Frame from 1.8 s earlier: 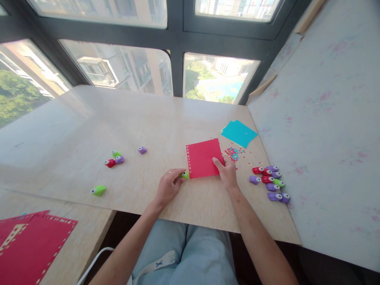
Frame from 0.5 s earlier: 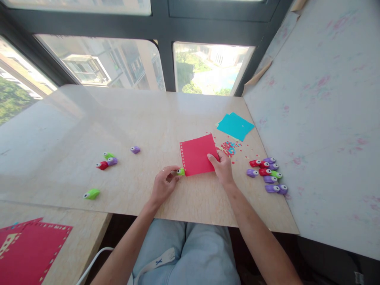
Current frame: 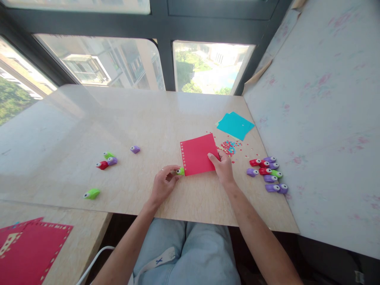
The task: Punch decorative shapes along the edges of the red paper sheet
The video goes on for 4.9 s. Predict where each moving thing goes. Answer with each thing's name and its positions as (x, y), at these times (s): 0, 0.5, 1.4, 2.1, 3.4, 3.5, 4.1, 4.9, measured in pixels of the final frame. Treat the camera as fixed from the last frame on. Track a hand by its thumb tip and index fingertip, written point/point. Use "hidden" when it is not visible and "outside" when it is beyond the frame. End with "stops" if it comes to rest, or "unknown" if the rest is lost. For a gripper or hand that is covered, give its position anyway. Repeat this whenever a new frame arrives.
left hand: (179, 175)/(180, 169) (180, 175)/(180, 170) (182, 177)/(181, 169) (180, 179)/(182, 174) (177, 174)/(170, 185) (179, 173)/(170, 184) (185, 171)/(177, 179) (186, 174)/(177, 175)

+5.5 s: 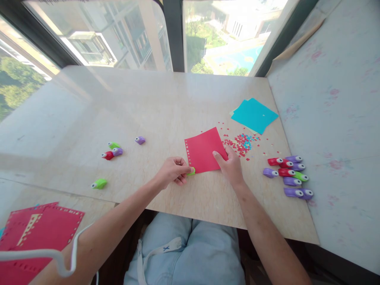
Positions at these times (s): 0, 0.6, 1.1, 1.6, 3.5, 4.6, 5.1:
red paper sheet: (205, 150) (205, 151) (206, 150) (214, 146) (212, 146) hidden hidden
green craft punch: (191, 172) (191, 171) (192, 171) (189, 170) (167, 167) (271, 182) (275, 172)
left hand: (197, 170)/(185, 170) (197, 169)/(186, 170) (196, 171)/(186, 170) (196, 175)/(190, 167) (167, 168)/(174, 164) (267, 180)/(267, 179) (271, 175)/(268, 175)
right hand: (215, 152)/(216, 149) (215, 151)/(217, 148) (217, 151)/(217, 148) (225, 148)/(225, 144) (225, 147)/(226, 143) unknown

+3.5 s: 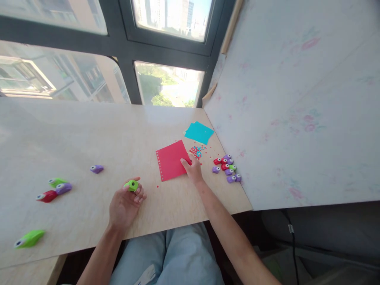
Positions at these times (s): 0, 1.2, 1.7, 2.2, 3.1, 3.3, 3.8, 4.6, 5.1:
green craft punch: (131, 185) (218, 177) (219, 169) stops
green craft punch: (30, 238) (30, 238) (30, 238) (30, 238) (51, 233) (57, 226) (31, 228) (39, 209) (40, 212)
red craft punch: (47, 196) (47, 196) (47, 196) (47, 196) (47, 196) (47, 196) (47, 196) (47, 199) (38, 202)
left hand: (131, 186)/(138, 182) (216, 177)/(216, 176) (218, 172)/(216, 173) (205, 195)/(204, 198) (54, 236)/(47, 227) (58, 232)/(51, 223) (40, 223)/(16, 219) (50, 199)/(42, 199) (41, 200)/(32, 204)

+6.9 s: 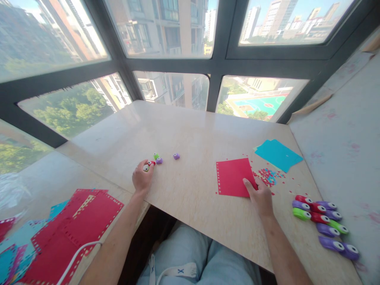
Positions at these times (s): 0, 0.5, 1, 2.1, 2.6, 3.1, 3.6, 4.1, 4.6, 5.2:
red paper sheet: (235, 177) (235, 177) (235, 177) (235, 177) (235, 177) (233, 187) (227, 194) (225, 195) (225, 196) (235, 199)
purple craft punch: (176, 156) (176, 156) (176, 156) (178, 159) (179, 159) (179, 160) (181, 161) (182, 162) stops
left hand: (152, 164)/(149, 161) (165, 171)/(166, 165) (176, 160)/(173, 151) (180, 161)/(177, 155) (180, 161)/(178, 157) (183, 163)/(179, 158) (182, 164)/(181, 159) (182, 166)/(182, 160) (185, 166)/(182, 163) (186, 166)/(183, 163)
right hand: (245, 179)/(246, 180) (245, 179)/(248, 183) (245, 179)/(246, 180) (245, 178)/(246, 180) (245, 178)/(245, 180) (246, 182)/(242, 176) (242, 184)/(244, 173) (240, 183)/(241, 176) (239, 181)/(239, 177) (244, 181)/(243, 177)

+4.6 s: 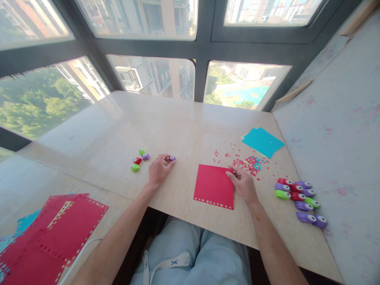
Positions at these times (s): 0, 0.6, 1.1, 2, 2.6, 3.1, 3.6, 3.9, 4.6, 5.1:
red paper sheet: (214, 186) (224, 188) (230, 176) (225, 177) (219, 191) (219, 178) (210, 184) (204, 181) stops
purple craft punch: (171, 158) (172, 158) (172, 158) (172, 158) (174, 159) (175, 160) (181, 166) (185, 167) stops
left hand: (173, 161)/(170, 157) (174, 160)/(171, 158) (173, 160)/(170, 158) (173, 162)/(173, 155) (176, 163)/(173, 156) (175, 164)/(178, 155) (180, 167)/(183, 163) stops
right hand: (227, 171)/(227, 166) (232, 171)/(231, 166) (247, 166)/(248, 165) (241, 171)/(243, 166) (231, 177)/(231, 171) (237, 171)/(237, 167) (224, 170)/(222, 166) (217, 167)/(215, 162) stops

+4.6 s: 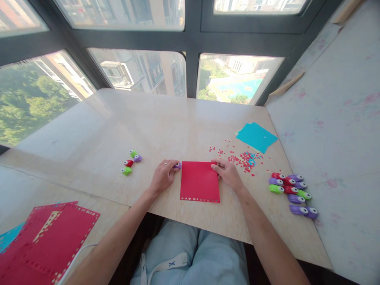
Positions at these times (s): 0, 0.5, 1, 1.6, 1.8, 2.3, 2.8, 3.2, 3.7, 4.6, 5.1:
left hand: (176, 168)/(180, 164) (176, 168)/(180, 164) (176, 168)/(179, 163) (175, 168)/(179, 163) (176, 168)/(179, 164) (177, 168)/(181, 164) (180, 169)/(182, 163) (173, 161)/(174, 159) (178, 166)/(169, 176) (176, 167)/(173, 175) (176, 169)/(174, 177)

